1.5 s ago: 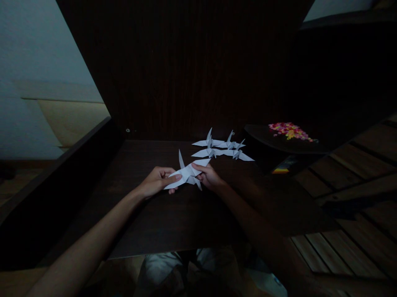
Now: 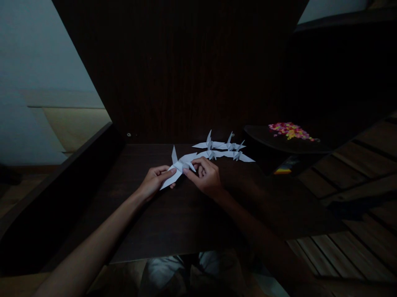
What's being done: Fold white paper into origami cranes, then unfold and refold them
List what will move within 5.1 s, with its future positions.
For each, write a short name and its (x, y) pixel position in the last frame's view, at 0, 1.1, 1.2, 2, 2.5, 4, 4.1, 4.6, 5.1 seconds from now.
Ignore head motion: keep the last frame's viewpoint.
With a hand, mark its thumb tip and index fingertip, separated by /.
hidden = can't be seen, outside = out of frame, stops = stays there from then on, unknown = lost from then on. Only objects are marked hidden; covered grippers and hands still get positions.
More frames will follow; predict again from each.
white paper crane: (179, 167) (224, 164) stops
left hand: (178, 171)/(178, 174) (177, 178)/(180, 170) (177, 178)/(181, 170) (174, 176)/(177, 169) (177, 182)/(179, 171) (180, 191)/(184, 175) stops
right hand: (186, 171)/(190, 168) (233, 162)/(232, 168) (231, 162)/(231, 167) (236, 161)/(241, 157) (199, 185)/(193, 176) (194, 189)/(190, 176) stops

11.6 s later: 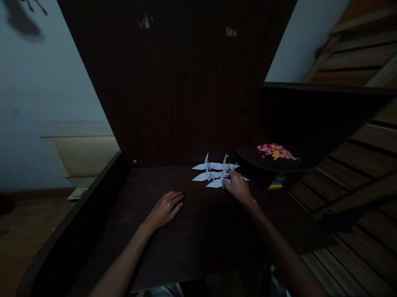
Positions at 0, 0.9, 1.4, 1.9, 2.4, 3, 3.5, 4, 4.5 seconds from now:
white paper crane: (222, 183) (178, 192) (173, 186) (176, 181) (170, 185) (168, 182) (168, 184) (163, 180) (163, 181)
left hand: (182, 205)/(186, 196) (175, 189)/(171, 189) (161, 181)/(162, 183) (160, 182)/(147, 177) (166, 185)/(168, 185) (163, 183)/(163, 180) (169, 188)/(166, 181) (162, 182)/(164, 184) (161, 185)/(161, 193)
right hand: (226, 179)/(226, 173) (180, 193)/(172, 194) (181, 188)/(181, 190) (181, 181)/(183, 181) (172, 188)/(180, 174) (180, 176)/(187, 166) (168, 177)/(176, 165) (167, 183)/(167, 180) (167, 182)/(161, 174)

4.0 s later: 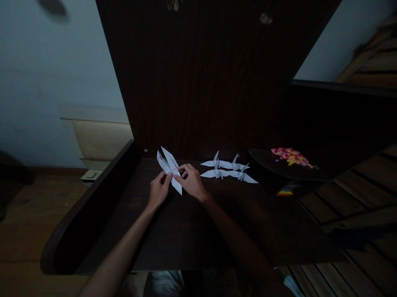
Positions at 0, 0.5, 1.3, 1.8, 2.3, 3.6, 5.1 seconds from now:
left hand: (172, 174)/(173, 176) (171, 176)/(170, 184) (175, 178)/(174, 177) (176, 177)/(169, 173) (171, 177)/(170, 171) (168, 174)/(168, 176) (167, 176)/(152, 163)
right hand: (176, 175)/(177, 173) (177, 174)/(172, 166) (177, 178)/(175, 178) (177, 178)/(174, 178) (178, 178)/(173, 176) (182, 169)/(177, 164) (179, 173)/(177, 175)

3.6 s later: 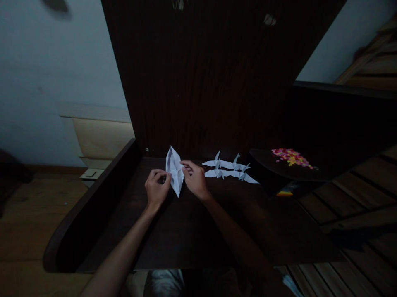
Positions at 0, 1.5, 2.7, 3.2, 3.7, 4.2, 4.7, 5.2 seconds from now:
white paper crane: (175, 172) (172, 170) (174, 175) (167, 171) (171, 169) (174, 164) stops
left hand: (169, 173)/(169, 175) (168, 175)/(154, 162) (170, 177)/(172, 175) (160, 169)/(160, 165) (163, 175)/(165, 166) (164, 171)/(167, 169) (164, 170)/(168, 171) (167, 174)/(168, 168)
right hand: (184, 168)/(178, 163) (180, 172)/(178, 175) (183, 171)/(178, 171) (191, 173)/(184, 167) (168, 173)/(174, 173) (179, 169)/(179, 168) (186, 164)/(184, 163) (183, 165)/(182, 167)

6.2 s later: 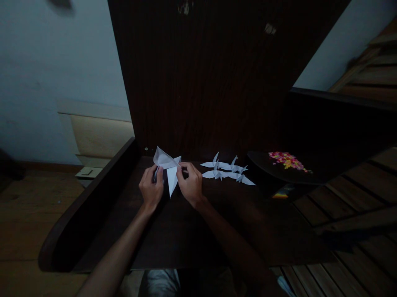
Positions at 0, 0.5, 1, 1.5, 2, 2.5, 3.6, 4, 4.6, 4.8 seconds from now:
white paper crane: (169, 167) (169, 168) (170, 168) (169, 169) (176, 169) (185, 177) (155, 179) (151, 185) stops
left hand: (161, 170)/(160, 166) (159, 169)/(161, 166) (159, 170)/(156, 167) (165, 169)/(161, 171) (170, 172)/(164, 175) (170, 173)/(165, 175) (141, 177)/(141, 171) (159, 186)/(157, 175) (163, 183)/(157, 170) (163, 180)/(155, 169)
right hand: (180, 168)/(177, 167) (182, 166)/(178, 167) (169, 179)/(168, 181) (178, 167)/(175, 170) (189, 158)/(189, 159) (194, 154)/(194, 156) (172, 175)/(168, 170) (166, 187)/(165, 176) (166, 189)/(166, 175) (166, 187)/(167, 173)

